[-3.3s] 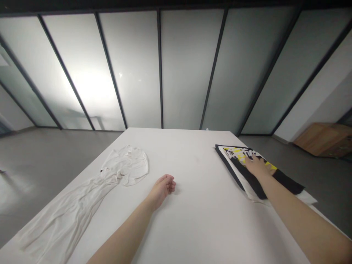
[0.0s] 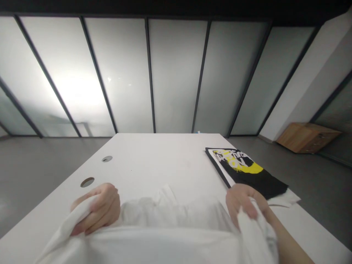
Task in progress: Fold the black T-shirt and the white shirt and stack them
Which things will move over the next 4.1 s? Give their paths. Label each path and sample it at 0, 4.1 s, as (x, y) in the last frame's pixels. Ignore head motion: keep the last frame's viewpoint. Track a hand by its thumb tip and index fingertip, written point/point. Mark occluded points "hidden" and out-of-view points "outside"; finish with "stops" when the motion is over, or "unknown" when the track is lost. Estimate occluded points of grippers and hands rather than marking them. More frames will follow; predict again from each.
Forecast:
right hand: (236, 200)/(226, 196) (212, 171)/(207, 170)

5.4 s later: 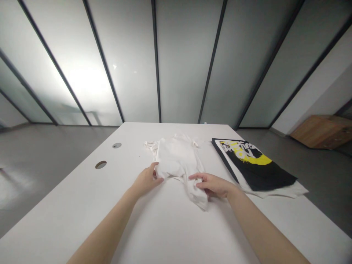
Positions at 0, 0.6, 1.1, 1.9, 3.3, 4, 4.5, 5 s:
white shirt: (179, 163) (178, 184) (176, 167) (179, 188) (178, 201) (176, 203) (175, 209) (177, 209)
left hand: (162, 179)/(159, 165) (154, 182)/(154, 183) (147, 158)/(144, 159) (146, 199)/(134, 209) (167, 207)/(163, 196) (159, 173)/(155, 167) (139, 166)/(131, 169) (145, 159)/(147, 157)
right hand: (195, 189)/(188, 180) (200, 197)/(197, 200) (200, 172)/(197, 167) (227, 172)/(226, 169) (191, 206)/(193, 197) (187, 179)/(187, 169) (191, 192)/(192, 179) (200, 157)/(199, 152)

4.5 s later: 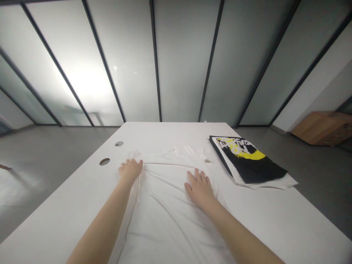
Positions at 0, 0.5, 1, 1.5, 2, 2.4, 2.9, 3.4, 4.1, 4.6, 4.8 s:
white shirt: (173, 199) (175, 200) (178, 208) (178, 189) (177, 196) (177, 196) (177, 195) (176, 194) stops
left hand: (140, 162)/(133, 165) (146, 156)/(147, 154) (143, 177)/(143, 175) (149, 146)/(148, 137) (161, 175)/(158, 165) (157, 163)/(153, 157) (133, 156)/(128, 156) (131, 152)/(128, 150) (165, 164)/(160, 158) (157, 161)/(156, 156) (160, 167)/(160, 161)
right hand: (188, 185)/(189, 174) (197, 153)/(196, 148) (201, 171)/(204, 169) (195, 147)/(199, 136) (184, 177)/(188, 166) (188, 163)/(192, 157) (207, 155)/(211, 151) (209, 145)/(211, 143) (176, 165)/(179, 157) (185, 160)/(188, 154) (191, 156)/(192, 152)

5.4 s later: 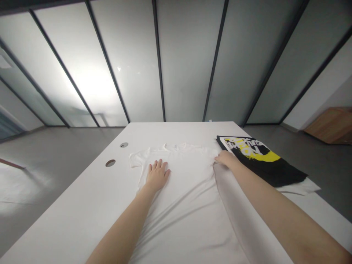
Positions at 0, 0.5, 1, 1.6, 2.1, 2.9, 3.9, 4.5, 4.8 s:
white shirt: (181, 198) (181, 197) (182, 197) (173, 196) (176, 195) (178, 196) (182, 195) (182, 183) (183, 187)
left hand: (168, 171)/(166, 164) (168, 171)/(166, 164) (168, 171)/(166, 164) (137, 157)/(130, 155) (135, 151)/(132, 151) (153, 147)/(155, 144) (171, 171)/(165, 161) (158, 157)/(160, 158) (172, 166)/(171, 164)
right hand: (215, 157)/(217, 157) (200, 151)/(199, 151) (191, 158)/(193, 149) (191, 155)/(191, 150) (186, 170)/(189, 160) (188, 169)/(190, 160) (190, 169)/(194, 161) (208, 151)/(201, 152) (196, 162)/(194, 158)

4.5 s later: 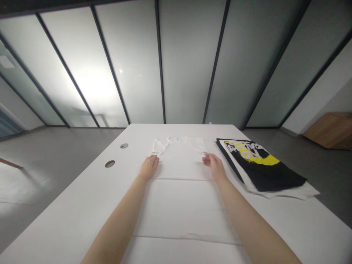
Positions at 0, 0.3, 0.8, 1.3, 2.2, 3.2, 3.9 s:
white shirt: (182, 185) (183, 189) (182, 193) (182, 192) (179, 174) (183, 192) (183, 192)
left hand: (158, 159)/(160, 159) (171, 168)/(171, 166) (170, 182)/(169, 173) (172, 180)/(169, 169) (163, 158)/(166, 160) (161, 206)/(158, 188) (160, 210)/(159, 191)
right hand: (208, 153)/(201, 154) (195, 164)/(194, 160) (196, 175)/(195, 168) (191, 176)/(191, 166) (192, 160)/(190, 163) (201, 200)/(200, 186) (214, 202)/(213, 188)

